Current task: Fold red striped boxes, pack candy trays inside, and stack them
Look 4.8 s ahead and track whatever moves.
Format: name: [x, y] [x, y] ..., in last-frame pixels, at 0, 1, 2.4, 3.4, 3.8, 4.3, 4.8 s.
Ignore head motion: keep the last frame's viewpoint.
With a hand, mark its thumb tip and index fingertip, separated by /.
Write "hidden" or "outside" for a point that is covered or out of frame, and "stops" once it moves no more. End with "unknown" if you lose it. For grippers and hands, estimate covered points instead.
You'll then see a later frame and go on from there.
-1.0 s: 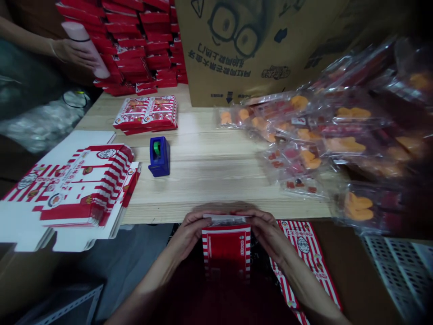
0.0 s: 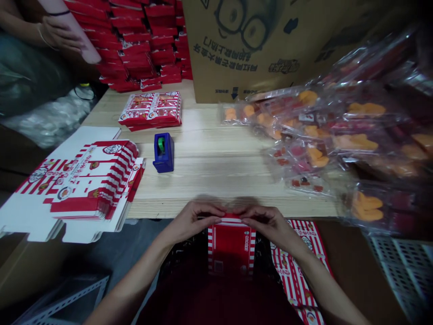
red striped box: [231, 246] [230, 246] [232, 241] [235, 213] [233, 187] [235, 188] [234, 210]
blue tape dispenser: [163, 152] [163, 152] [168, 157] [170, 161] stops
left hand: [220, 219]/[228, 216] [219, 217]/[229, 214] [170, 172]/[161, 169] [155, 176]/[157, 179] [234, 187]/[204, 155] [231, 180]/[212, 156] [207, 236]/[217, 224]
right hand: [244, 219]/[240, 220] [242, 217]/[232, 210] [241, 228]/[235, 221] [264, 205]/[258, 197] [250, 197]/[239, 190] [252, 196]/[239, 179] [268, 218]/[263, 195]

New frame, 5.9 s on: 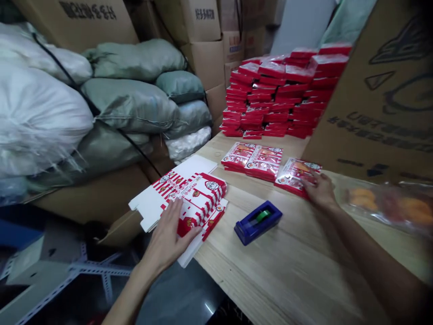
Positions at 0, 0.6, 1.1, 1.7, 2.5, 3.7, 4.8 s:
red striped box: [196, 200] [191, 212] outside outside outside outside outside
left hand: [195, 226]/[185, 203] [165, 217]/[170, 208] outside/[269, 288] outside/[293, 307] outside outside outside

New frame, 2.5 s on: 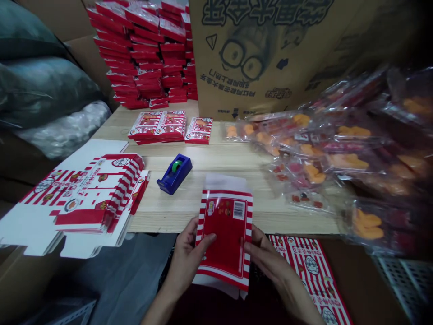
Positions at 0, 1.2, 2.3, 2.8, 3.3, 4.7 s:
red striped box: [225, 235] [224, 236] [220, 256] [218, 250] [223, 254] [222, 256]
left hand: [216, 233]/[215, 220] [206, 219]/[208, 208] [201, 225]/[202, 225] [204, 212]/[198, 206] [215, 222]/[224, 212] [215, 222]/[226, 219]
right hand: [242, 242]/[235, 226] [243, 232]/[236, 217] [240, 225]/[235, 224] [236, 216]/[235, 200] [241, 219]/[240, 216] [232, 223]/[226, 218]

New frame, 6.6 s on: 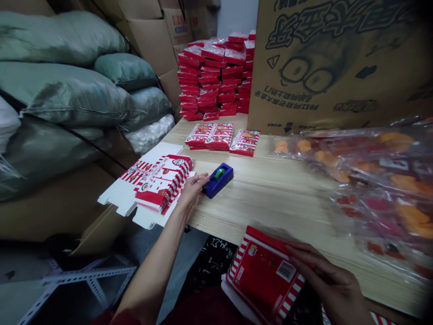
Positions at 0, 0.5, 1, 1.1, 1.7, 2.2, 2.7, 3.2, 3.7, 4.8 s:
red striped box: [264, 278] [281, 219] [274, 216] [274, 219] [254, 236] [258, 214] [260, 209] [217, 218] [217, 218] [251, 230]
plastic-wrapped candy tray: [389, 214] [389, 214] [389, 214] [389, 214] [389, 214] [389, 214] [397, 209] [302, 211] hidden [197, 238]
left hand: [209, 178]/[209, 182] [209, 188]/[210, 189] [275, 212]/[251, 187] [272, 212]/[248, 185] [257, 219]/[262, 210] [270, 200]/[273, 196] [285, 207]/[288, 193] [279, 215]/[306, 191] unknown
right hand: [295, 262]/[288, 250] [314, 238]/[311, 225] [300, 245]/[291, 233] [303, 246]/[294, 235] [294, 223]/[291, 207] [299, 219]/[297, 208] [365, 217]/[355, 196] [305, 255]/[285, 232] [234, 246]/[220, 196] [264, 251]/[251, 207]

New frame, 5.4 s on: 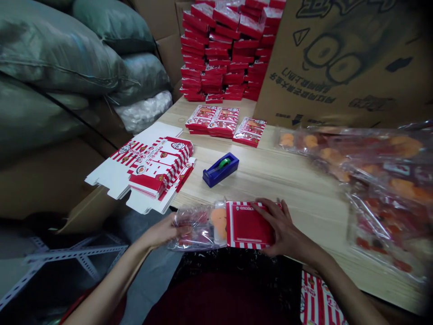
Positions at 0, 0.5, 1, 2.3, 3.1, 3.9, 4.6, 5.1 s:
red striped box: [252, 225] [259, 226] [269, 221] [262, 220] [266, 207] [257, 262] [264, 272] [261, 268]
plastic-wrapped candy tray: [200, 227] [207, 220] hidden [231, 207] hidden hidden hidden hidden
left hand: [194, 229]/[203, 220] [198, 221]/[197, 221] unknown
right hand: [264, 246]/[252, 204] [266, 247]/[257, 205] [272, 243]/[266, 202] [261, 240]/[260, 203] [261, 229]/[292, 196] [277, 253]/[277, 230] [288, 267]/[281, 257] [299, 262]/[290, 241]

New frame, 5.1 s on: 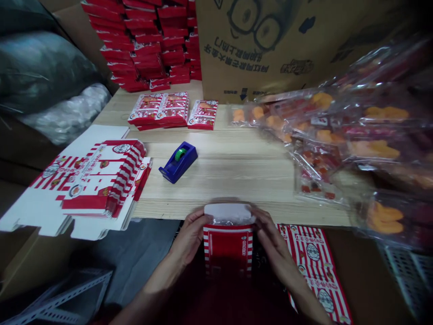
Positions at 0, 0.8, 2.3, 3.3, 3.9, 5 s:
red striped box: [228, 246] [230, 254] [230, 254] [229, 258] [230, 255] [255, 203]
left hand: [215, 218]/[214, 215] [213, 226]/[223, 220] [224, 220]/[233, 211] [217, 240]/[230, 222] [170, 168]/[166, 169] [164, 181]/[169, 179]
right hand: [257, 227]/[248, 211] [255, 229]/[252, 224] [237, 219]/[232, 216] [247, 244]/[233, 223] [245, 234]/[236, 226] [282, 203]/[281, 195]

